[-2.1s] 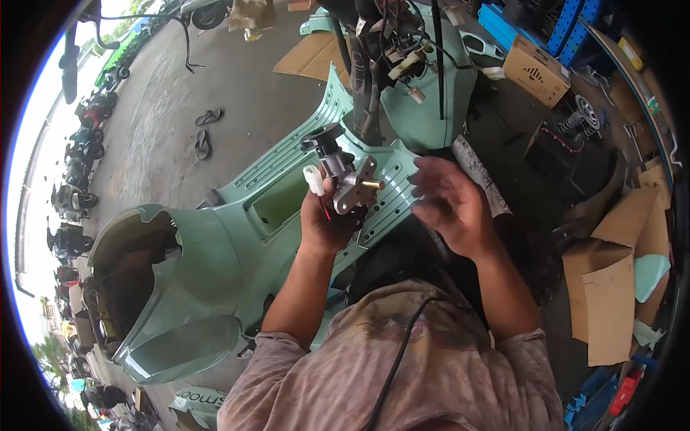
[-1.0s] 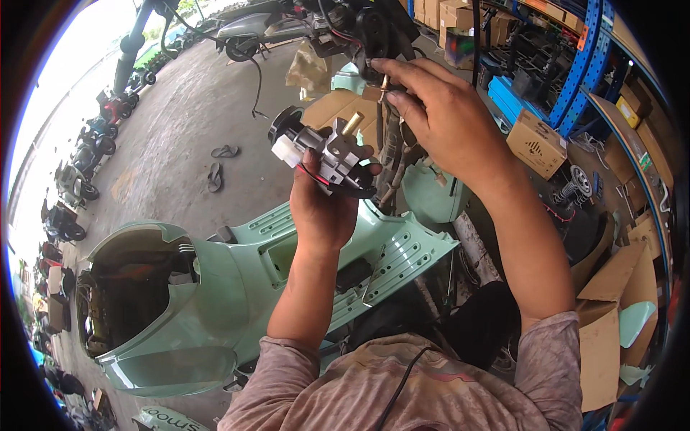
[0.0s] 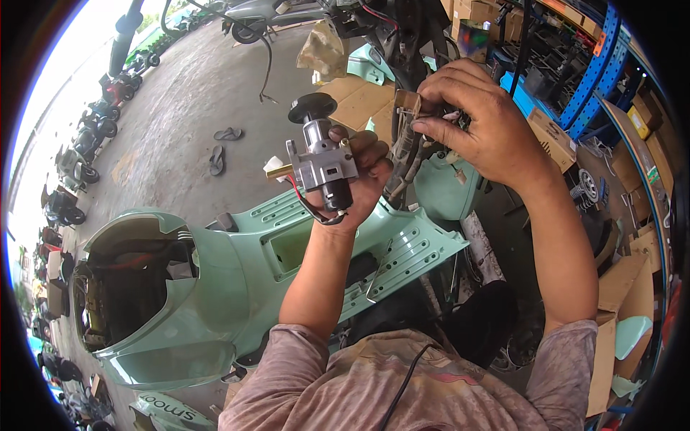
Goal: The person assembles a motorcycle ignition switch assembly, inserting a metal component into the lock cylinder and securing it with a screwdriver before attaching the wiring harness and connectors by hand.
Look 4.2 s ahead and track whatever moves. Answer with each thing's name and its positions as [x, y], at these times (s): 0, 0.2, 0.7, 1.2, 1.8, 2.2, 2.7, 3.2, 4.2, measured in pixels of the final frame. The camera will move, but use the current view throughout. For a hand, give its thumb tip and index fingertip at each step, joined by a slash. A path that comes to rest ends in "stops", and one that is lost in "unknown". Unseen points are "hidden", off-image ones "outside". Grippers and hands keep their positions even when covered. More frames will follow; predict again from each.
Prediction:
silver and black ignition switch assembly: [323, 164] [333, 166] [373, 158] [390, 156] [386, 173] [396, 171] [395, 153] [383, 145] [373, 133]
small brass bracket on a cable: [406, 101] [410, 105] [410, 106] [410, 116] [384, 100] [388, 110] [400, 94] [400, 92] [392, 129]
left hand: [303, 147]/[328, 136] [311, 148]/[338, 135] [364, 176]/[383, 116] [388, 140]/[412, 118] [388, 158]/[409, 156] [399, 153]/[421, 167] [404, 159]/[420, 175] [346, 148]/[411, 126] [379, 146]/[384, 148]
right hand: [420, 126]/[429, 102] [422, 127]/[430, 102] [416, 170]/[428, 101] [423, 169]/[427, 106] [423, 158]/[406, 105] [427, 182]/[410, 116] [402, 158]/[414, 108] [401, 134]/[411, 109] [410, 144]/[410, 128]

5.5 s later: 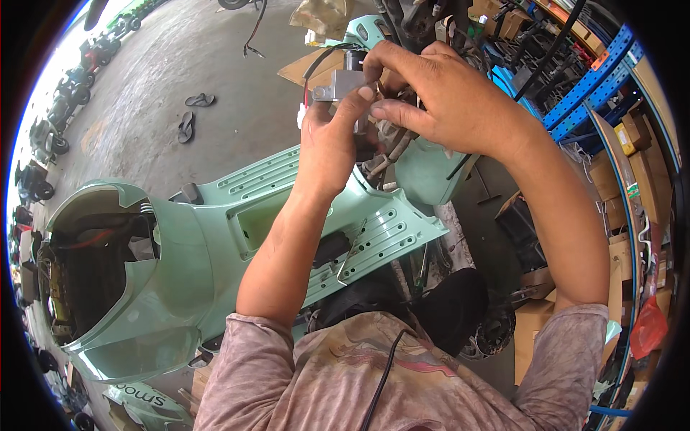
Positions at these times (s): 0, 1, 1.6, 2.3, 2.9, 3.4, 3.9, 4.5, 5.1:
silver and black ignition switch assembly: [347, 88] [351, 91] [356, 82] [371, 71] [375, 68] [383, 73] [389, 76] [384, 79] [389, 87]
small brass bracket on a cable: [376, 92] [383, 99] [388, 111] [404, 106] [421, 93] [436, 72] [422, 78] [410, 84] [419, 90]
left hand: [360, 89]/[365, 105] [352, 96]/[356, 107] [376, 104]/[365, 85] [393, 97]/[381, 76] [388, 93]/[396, 84] [366, 86]/[392, 85] [383, 97]/[399, 94] [382, 100]/[391, 100] [381, 105]/[400, 106]
right hand: [386, 112]/[376, 72] [391, 118]/[382, 83] [398, 135]/[396, 102] [417, 126]/[417, 89] [442, 113]/[439, 82] [444, 94]/[453, 71] [434, 103]/[447, 80] [433, 107]/[434, 88] [442, 115]/[444, 97]

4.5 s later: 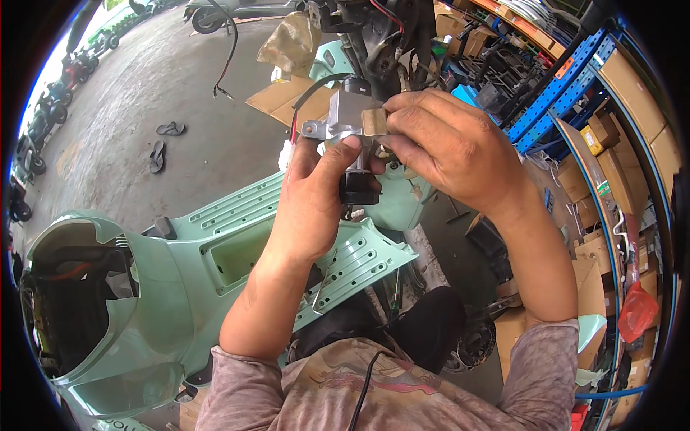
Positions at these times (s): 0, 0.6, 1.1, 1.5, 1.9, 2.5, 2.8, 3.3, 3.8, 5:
silver and black ignition switch assembly: [348, 116] [353, 125] [364, 131] [352, 138] [353, 138] [364, 133] [342, 123] [321, 124] [344, 111] [348, 106]
small brass bracket on a cable: [374, 122] [382, 128] [403, 127] [432, 128] [448, 138] [392, 142] [394, 133] [395, 153] [371, 150] [376, 105]
left hand: [347, 139]/[355, 137] [346, 144]/[364, 142] [354, 151]/[373, 140] [333, 160]/[364, 144] [328, 150]/[369, 149] [354, 151]/[367, 140] [348, 139]/[336, 121] [308, 139]/[315, 131] [353, 124]/[351, 120] [334, 111]/[342, 111]
right hand: [396, 143]/[397, 125] [405, 150]/[407, 134] [413, 151]/[421, 125] [439, 150]/[432, 104] [437, 148]/[445, 126] [409, 145]/[406, 128] [387, 146]/[393, 119] [400, 161]/[393, 130] [391, 155]/[387, 133] [397, 116]/[393, 96]

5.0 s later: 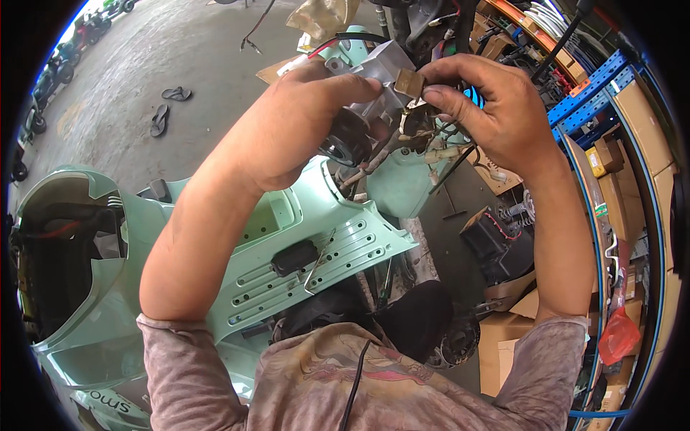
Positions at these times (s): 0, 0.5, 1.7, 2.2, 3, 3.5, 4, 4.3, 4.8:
silver and black ignition switch assembly: [379, 80] [370, 66] [368, 75] [378, 74] [270, 254] [257, 287] [247, 293] [287, 292] [287, 292]
small brass bracket on a cable: [409, 83] [405, 45] [398, 64] [409, 83] [449, 154] [456, 157] [373, 141] [360, 134] [366, 113]
left hand: [367, 81]/[371, 84] [371, 43]/[385, 72] [371, 71]/[385, 82] [391, 76]/[394, 103] [276, 271]/[253, 242] [256, 300]/[245, 272] [242, 314]/[214, 284] [261, 245]/[251, 214] [367, 92]/[363, 113]
right hand: [429, 97]/[426, 78] [418, 56]/[412, 36] [414, 72]/[411, 56] [416, 105]/[421, 77] [425, 158]/[444, 130] [429, 167]/[448, 134] [381, 162]/[392, 138] [366, 156]/[380, 128] [399, 101]/[379, 110]

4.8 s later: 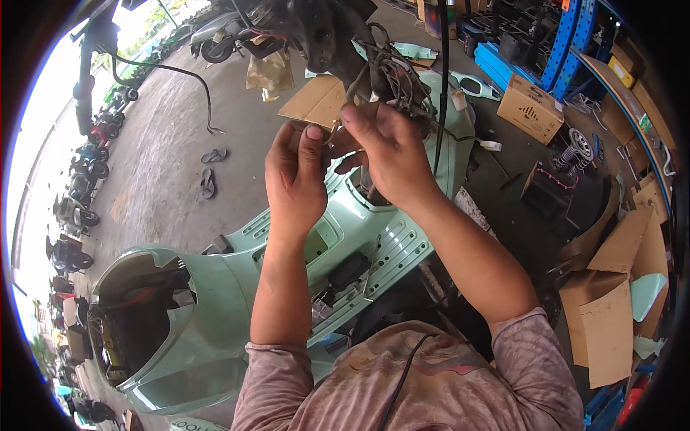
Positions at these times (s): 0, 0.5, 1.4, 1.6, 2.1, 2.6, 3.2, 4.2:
small brass bracket on a cable: [327, 137] [321, 140] [324, 137] [324, 137] [327, 131] [321, 133] [359, 120] [344, 116]
left hand: [314, 121]/[327, 137] [309, 123]/[319, 149] [313, 119]/[320, 150] [314, 118]/[324, 148] [310, 117]/[327, 142] [309, 120]/[322, 141] [349, 133]/[350, 114] [322, 122]/[348, 131]
right hand: [346, 113]/[342, 126] [339, 106]/[331, 120] [344, 99]/[328, 112] [337, 102]/[327, 115] [338, 107]/[326, 117] [339, 103]/[332, 120] [384, 77]/[369, 99] [376, 82]/[377, 105]

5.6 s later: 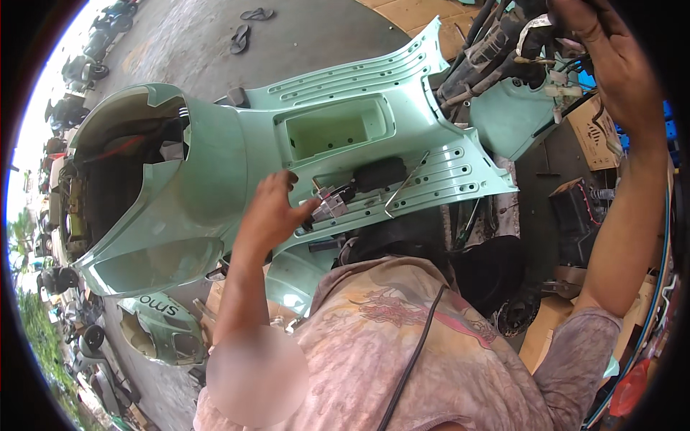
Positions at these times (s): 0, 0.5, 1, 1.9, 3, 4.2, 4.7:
silver and black ignition switch assembly: [329, 204] [326, 200] [381, 39] [479, 3] outside outside [500, 0]
small brass bracket on a cable: hidden hidden outside [530, 14] outside [521, 10] [523, 16]
left hand: [314, 204]/[292, 179] [324, 221]/[310, 196] [375, 75]/[406, 88] [474, 23]/[473, 33] outside/[490, 34] outside/[488, 23] outside/[503, 20]
right hand: outside outside [550, 13]/outside [549, 29]/[546, 5] [542, 10]/outside [547, 27]/outside [527, 39]/outside

